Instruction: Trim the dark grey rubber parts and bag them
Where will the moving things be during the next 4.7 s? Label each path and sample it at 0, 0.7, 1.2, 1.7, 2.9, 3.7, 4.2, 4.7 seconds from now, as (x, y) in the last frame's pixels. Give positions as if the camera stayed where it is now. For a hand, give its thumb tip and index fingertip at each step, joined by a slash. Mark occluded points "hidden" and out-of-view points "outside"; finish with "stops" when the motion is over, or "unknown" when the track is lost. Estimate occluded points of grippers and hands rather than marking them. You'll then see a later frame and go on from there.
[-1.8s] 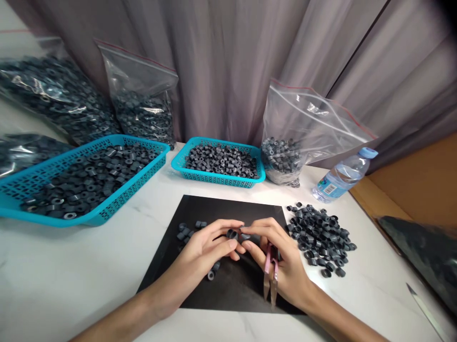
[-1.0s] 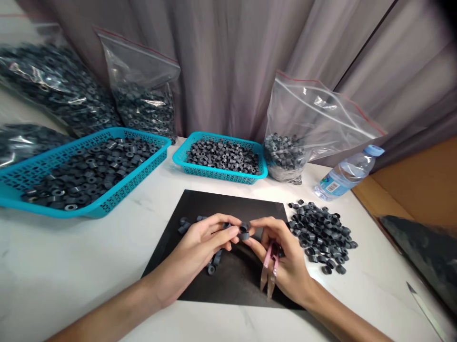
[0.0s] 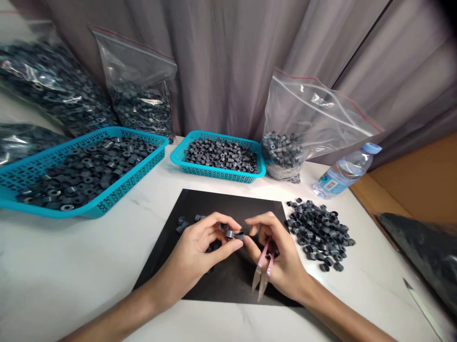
pink thread snips: (264, 267) (270, 241) (268, 246) (263, 248) (279, 224) (266, 213) (295, 159) (327, 98)
dark grey rubber ring: (225, 229) (227, 229) (227, 233) hidden (235, 225) hidden hidden hidden
dark grey rubber ring: (239, 236) (237, 231) (243, 229) (239, 231) (250, 221) (243, 210) (263, 186) hidden
left hand: (241, 240)/(238, 232) (238, 236)/(236, 229) (242, 241)/(239, 233) (237, 232)/(240, 225) (239, 222)/(235, 227) (320, 90)/(324, 87) (250, 171)/(254, 181) unknown
right hand: (249, 239)/(247, 224) (247, 230)/(248, 228) (244, 234)/(247, 225) (242, 236)/(241, 234) (257, 214)/(254, 229) (255, 201)/(246, 214) (274, 176)/(270, 190) (329, 99)/(325, 103)

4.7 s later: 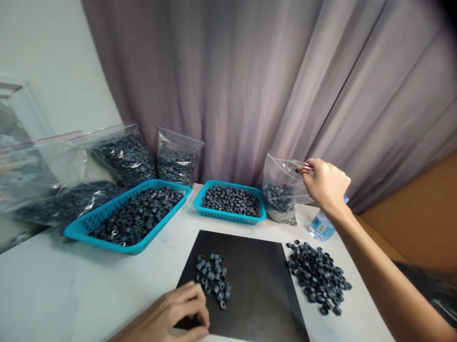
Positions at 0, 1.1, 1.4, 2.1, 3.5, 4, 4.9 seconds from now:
pink thread snips: (305, 168) (238, 308) (241, 325) (252, 295) (251, 272) (249, 275) (249, 275)
dark grey rubber ring: hidden (233, 268) (234, 267) (235, 270) (240, 274) (240, 276) (242, 279)
right hand: (305, 169)/(305, 170) (242, 305)/(231, 297) (240, 306)/(234, 311) (251, 287)/(246, 286) (258, 278)/(248, 263) (258, 284)/(247, 264) (259, 284)/(248, 263)

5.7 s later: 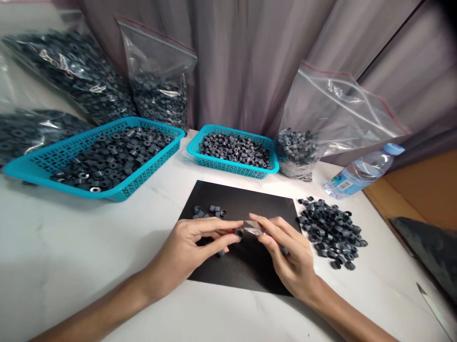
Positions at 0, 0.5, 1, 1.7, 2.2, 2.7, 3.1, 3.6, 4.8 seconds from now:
pink thread snips: (255, 228) (268, 243) (356, 201) (281, 196) (310, 185) (348, 214) (318, 204) (268, 219) (285, 223)
handful of dark grey rubber rings: hidden hidden hidden (217, 218) (226, 228) (229, 236) (232, 234) (232, 230) (230, 229)
left hand: (236, 240)/(243, 226) (237, 238)/(238, 224) (222, 254)/(223, 252) (223, 221)/(217, 219) (227, 232)/(231, 227) (230, 242)/(232, 236) (233, 240)/(237, 233) (232, 235)/(239, 226) (231, 234)/(237, 226)
right hand: (263, 237)/(251, 220) (255, 237)/(246, 237) (340, 203)/(346, 206) (284, 203)/(284, 206) (307, 188)/(305, 189) (348, 218)/(348, 217) (312, 210)/(312, 205) (271, 222)/(268, 217) (243, 236)/(236, 232)

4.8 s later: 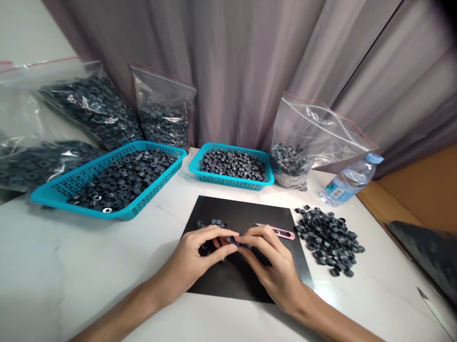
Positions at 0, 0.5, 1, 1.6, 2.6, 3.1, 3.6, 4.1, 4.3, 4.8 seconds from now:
handful of dark grey rubber rings: (232, 240) (233, 239) (231, 234) (227, 237) (224, 241) (222, 239) (215, 234) (208, 229) (210, 232) (222, 248)
dark grey rubber ring: hidden hidden hidden hidden hidden hidden hidden (230, 249) (232, 247) (240, 244)
left hand: (234, 245)/(239, 238) (231, 242)/(237, 235) (231, 235)/(234, 229) (227, 236)/(233, 235) (234, 241)/(238, 239) (230, 241)/(236, 233) (234, 236)/(238, 234) (213, 219)/(219, 222) (216, 220)/(223, 223) (242, 250)/(243, 246)
right hand: (244, 247)/(238, 243) (246, 246)/(247, 235) (245, 250)/(242, 238) (247, 255)/(239, 237) (245, 248)/(238, 247) (247, 239)/(243, 238) (244, 243)/(236, 240) (236, 252)/(232, 255) (240, 247)/(238, 250) (249, 249)/(245, 243)

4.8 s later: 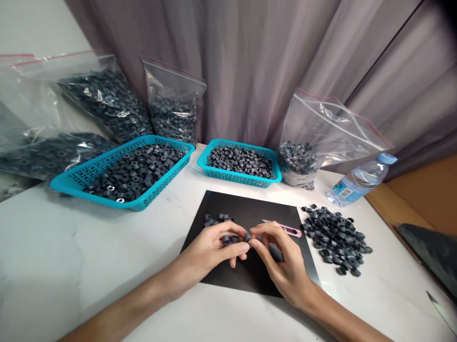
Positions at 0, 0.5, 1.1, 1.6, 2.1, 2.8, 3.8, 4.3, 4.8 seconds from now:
handful of dark grey rubber rings: (231, 239) (233, 239) (229, 236) (224, 236) (210, 223) (225, 252) (214, 230) (191, 209) (188, 218)
dark grey rubber ring: (248, 237) (258, 235) (251, 234) (242, 241) hidden hidden hidden hidden hidden
left hand: (251, 242)/(251, 239) (251, 240)/(249, 241) (250, 241)/(248, 230) (242, 228)/(248, 233) (220, 210)/(223, 216) (240, 231)/(244, 243) (224, 210)/(231, 219) (204, 196)/(208, 202) (210, 217)/(206, 228)
right hand: (257, 242)/(253, 236) (264, 240)/(262, 242) (257, 240)/(260, 243) (248, 247)/(244, 232) (237, 262)/(227, 259) (255, 249)/(244, 248) (234, 217)/(232, 219) (241, 216)/(242, 220) (235, 251)/(235, 247)

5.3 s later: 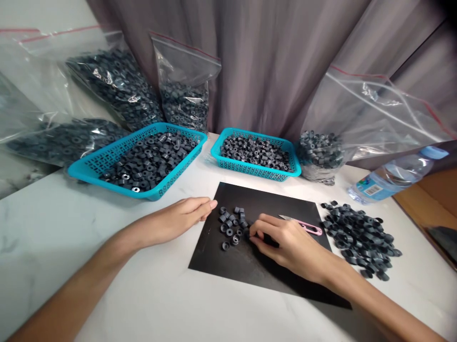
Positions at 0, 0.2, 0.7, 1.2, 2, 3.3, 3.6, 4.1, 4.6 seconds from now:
handful of dark grey rubber rings: hidden hidden hidden hidden (228, 225) (234, 243) (234, 240) (234, 233) (212, 203)
dark grey rubber ring: hidden hidden (257, 241) (257, 240) (250, 234) (248, 233) (249, 228) hidden hidden
left hand: (220, 205)/(210, 219) (223, 210)/(208, 230) (227, 257)/(222, 246) (231, 248)/(223, 248) (246, 210)/(226, 230) (253, 219)/(254, 244) (251, 218)/(253, 240) (244, 214)/(248, 231) (219, 194)/(230, 197)
right hand: (256, 239)/(255, 243) (266, 245)/(265, 247) (267, 244)/(265, 242) (267, 239)/(260, 232) (258, 236)/(260, 236) (253, 228)/(245, 229) (264, 219)/(260, 218) (253, 228)/(239, 213) (241, 244)/(232, 234)

